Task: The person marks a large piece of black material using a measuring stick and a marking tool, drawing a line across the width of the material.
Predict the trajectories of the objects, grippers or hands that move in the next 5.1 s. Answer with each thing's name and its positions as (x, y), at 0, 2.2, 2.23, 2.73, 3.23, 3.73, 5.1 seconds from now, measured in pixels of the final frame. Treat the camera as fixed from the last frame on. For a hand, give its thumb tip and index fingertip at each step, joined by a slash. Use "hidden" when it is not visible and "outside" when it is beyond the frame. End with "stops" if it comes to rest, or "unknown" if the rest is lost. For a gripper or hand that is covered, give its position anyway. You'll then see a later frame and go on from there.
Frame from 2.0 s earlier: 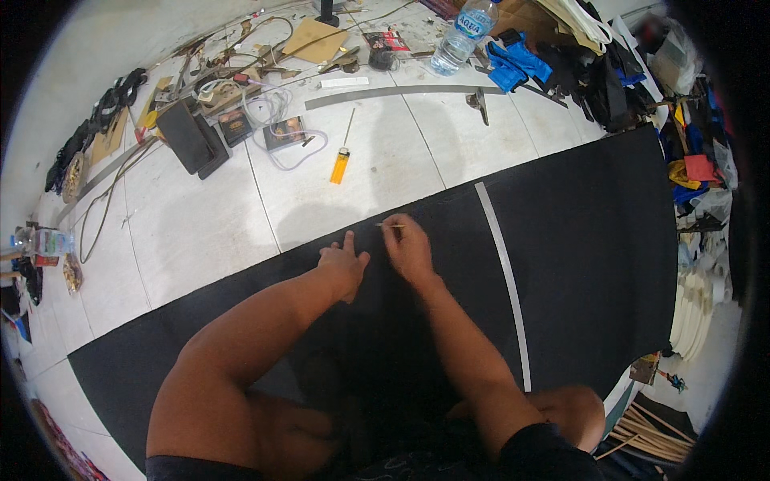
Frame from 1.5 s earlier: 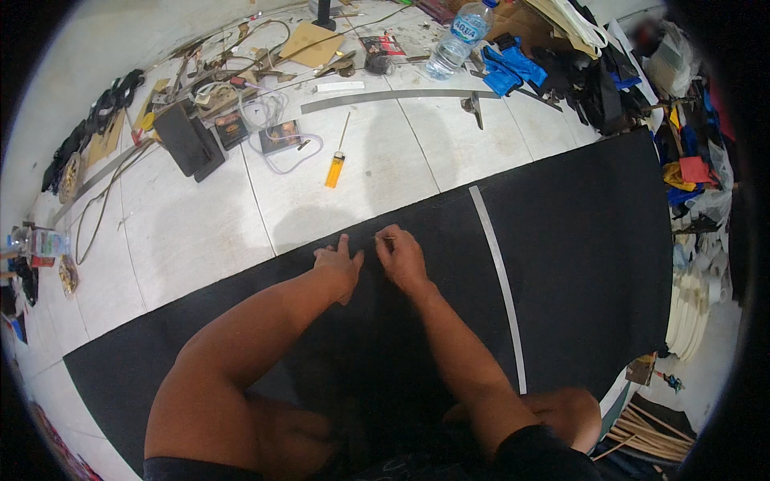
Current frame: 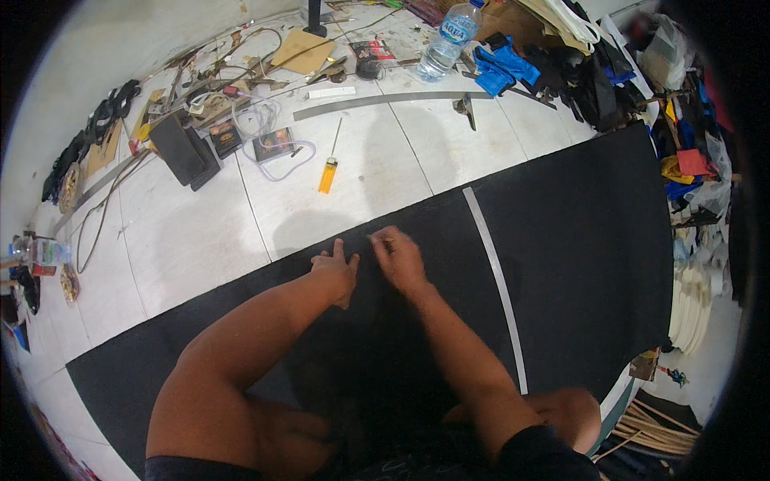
thin gold marking pen refill: (379, 239) (396, 227) (394, 226) (363, 237) hidden hidden hidden
left hand: (343, 307)/(355, 254) (293, 272)/(272, 259) (291, 273)/(270, 260) (288, 275)/(266, 261) (283, 275)/(260, 262) (287, 274)/(261, 261) (269, 276)/(249, 263)
right hand: (381, 237)/(382, 233) (394, 227)/(393, 225) (386, 230)/(385, 227) (369, 242)/(369, 237) (348, 257)/(347, 253) (372, 245)/(370, 243) (596, 334)/(581, 327)

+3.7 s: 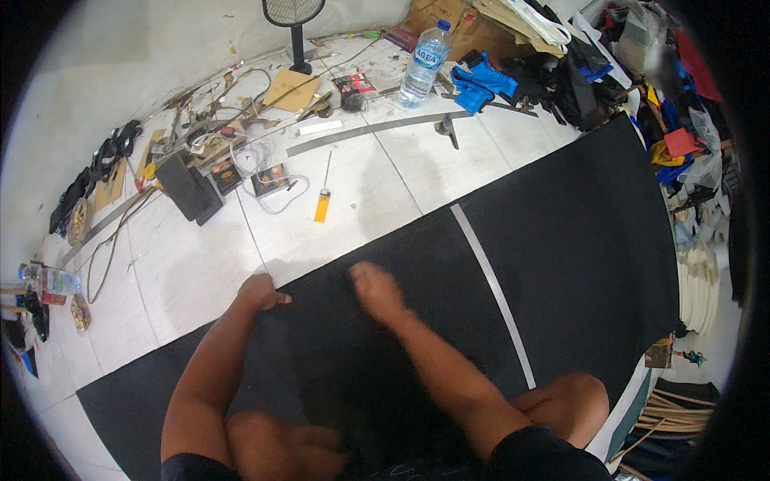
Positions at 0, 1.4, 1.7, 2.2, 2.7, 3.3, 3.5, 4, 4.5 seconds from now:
left hand: (292, 301)/(268, 291) (276, 305)/(257, 294) (268, 307)/(249, 295) (342, 360)/(329, 350) outside (686, 248)/(660, 241) (648, 191)/(632, 203) (563, 112)/(554, 121) (584, 146)/(540, 171)
right hand: (369, 269)/(367, 267) (584, 322)/(568, 317) (545, 349)/(535, 344) (532, 414)/(515, 408) (535, 413)/(526, 414) (669, 265)/(651, 280) (624, 187)/(625, 215) (560, 114)/(572, 135) (541, 56)/(536, 62)

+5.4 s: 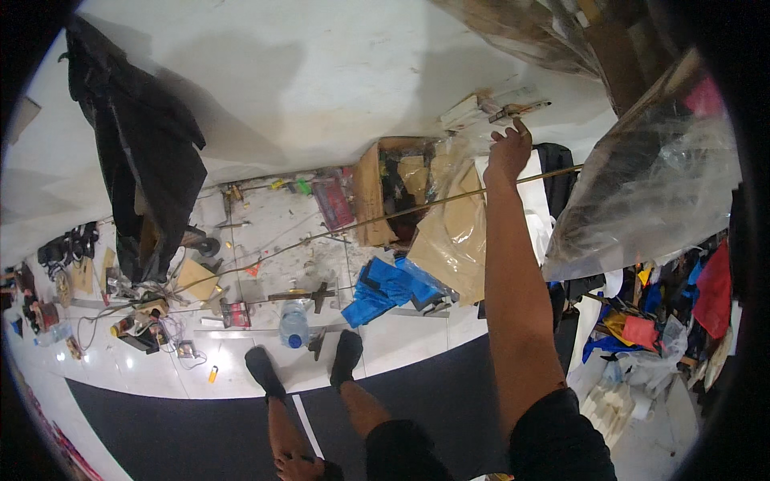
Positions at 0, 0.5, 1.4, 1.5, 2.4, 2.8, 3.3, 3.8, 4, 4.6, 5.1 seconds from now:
small clear zip bag of refills: (517, 106) (507, 109) outside outside outside outside outside outside outside outside outside
left hand: (317, 459)/(293, 451) (324, 459)/(299, 456) (280, 472)/(294, 461) outside/(286, 479) outside outside outside outside outside outside outside
right hand: (513, 123)/(506, 120) (515, 104)/(522, 106) (298, 477)/(297, 465) outside/(292, 474) outside outside outside outside outside outside outside

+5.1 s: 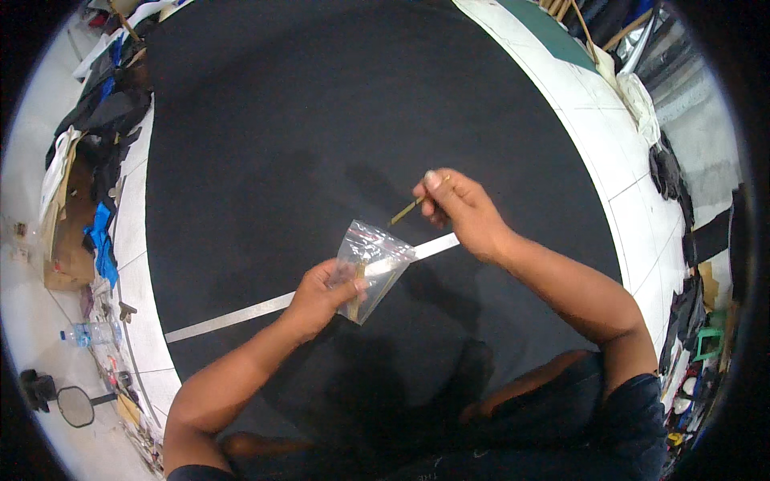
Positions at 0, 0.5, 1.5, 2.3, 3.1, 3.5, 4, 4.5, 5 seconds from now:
thin gold marking pen refill: (407, 210) (386, 248) (381, 266) (376, 296) hidden hidden hidden (378, 341) (375, 354)
small clear zip bag of refills: (369, 269) (364, 277) (357, 268) (363, 274) (368, 291) (369, 307) (373, 324) (377, 323) (371, 340)
left hand: (366, 283)/(364, 273) (357, 293)/(357, 282) (354, 279)/(352, 269) (359, 291)/(357, 278) (366, 306)/(360, 298) (370, 321)/(362, 310) (373, 338)/(367, 332) (368, 335)/(367, 330) (370, 339)/(372, 334)
right hand: (428, 175)/(414, 203) (387, 220)/(385, 247) (391, 219)/(387, 236) (391, 251)/(365, 258) (384, 276)/(374, 281) (376, 303)/(390, 296) (380, 324)/(383, 307) (386, 312)/(386, 305) (386, 329)/(369, 322)

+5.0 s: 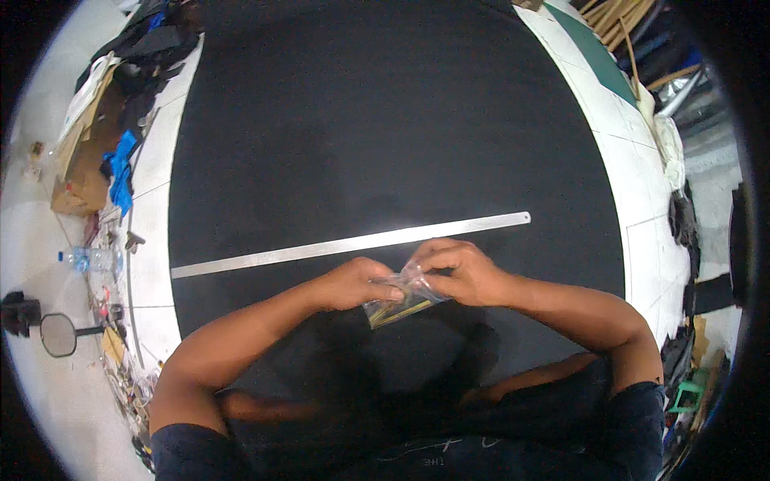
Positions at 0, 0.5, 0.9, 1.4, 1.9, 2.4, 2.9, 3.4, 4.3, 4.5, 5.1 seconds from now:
small clear zip bag of refills: (403, 298) (321, 272) (153, 322) hidden hidden hidden hidden hidden hidden hidden hidden
thin gold marking pen refill: hidden (431, 251) (469, 244) (516, 222) (545, 223) (566, 224) (536, 221) (532, 220) hidden hidden hidden
left hand: (401, 297)/(400, 296) (313, 286)/(317, 281) (152, 327)/(152, 323) (230, 280)/(203, 275) (251, 255)/(211, 260) (234, 274)/(210, 276) (235, 277)/(218, 278) (236, 278)/(208, 277) (233, 283)/(199, 279) stops
right hand: (424, 288)/(408, 277) (455, 249)/(456, 247) (484, 249)/(492, 243) (507, 226)/(501, 219) (565, 230)/(568, 225) (561, 223)/(564, 223) (534, 218)/(534, 218) (529, 221)/(530, 219) (489, 236)/(490, 229) (483, 237)/(483, 232) (452, 245)/(448, 239)

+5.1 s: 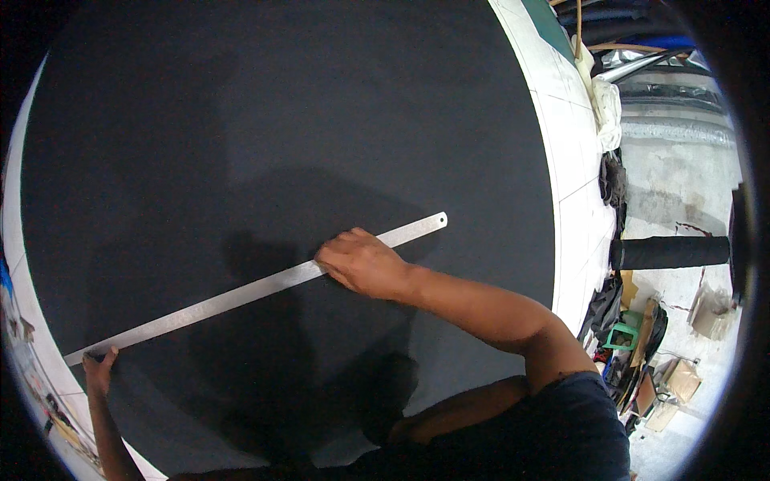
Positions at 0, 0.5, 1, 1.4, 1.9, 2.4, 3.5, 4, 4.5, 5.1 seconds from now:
left hand: (113, 350)/(91, 348) (113, 350)/(88, 350) (115, 348)/(92, 349) (120, 347)/(90, 348) (121, 354)/(96, 351) (136, 335)/(93, 345) (136, 334)/(94, 343) (135, 334)/(95, 340) (136, 334)/(94, 343) (128, 333)/(89, 338)
right hand: (332, 270)/(326, 264) (357, 269)/(352, 261) (420, 244)/(414, 230) (315, 281)/(303, 274) (317, 281)/(306, 273) (129, 331)/(122, 328) (223, 295)/(211, 292) (96, 337)/(96, 332) (133, 326)/(130, 322) (413, 220)/(404, 205)

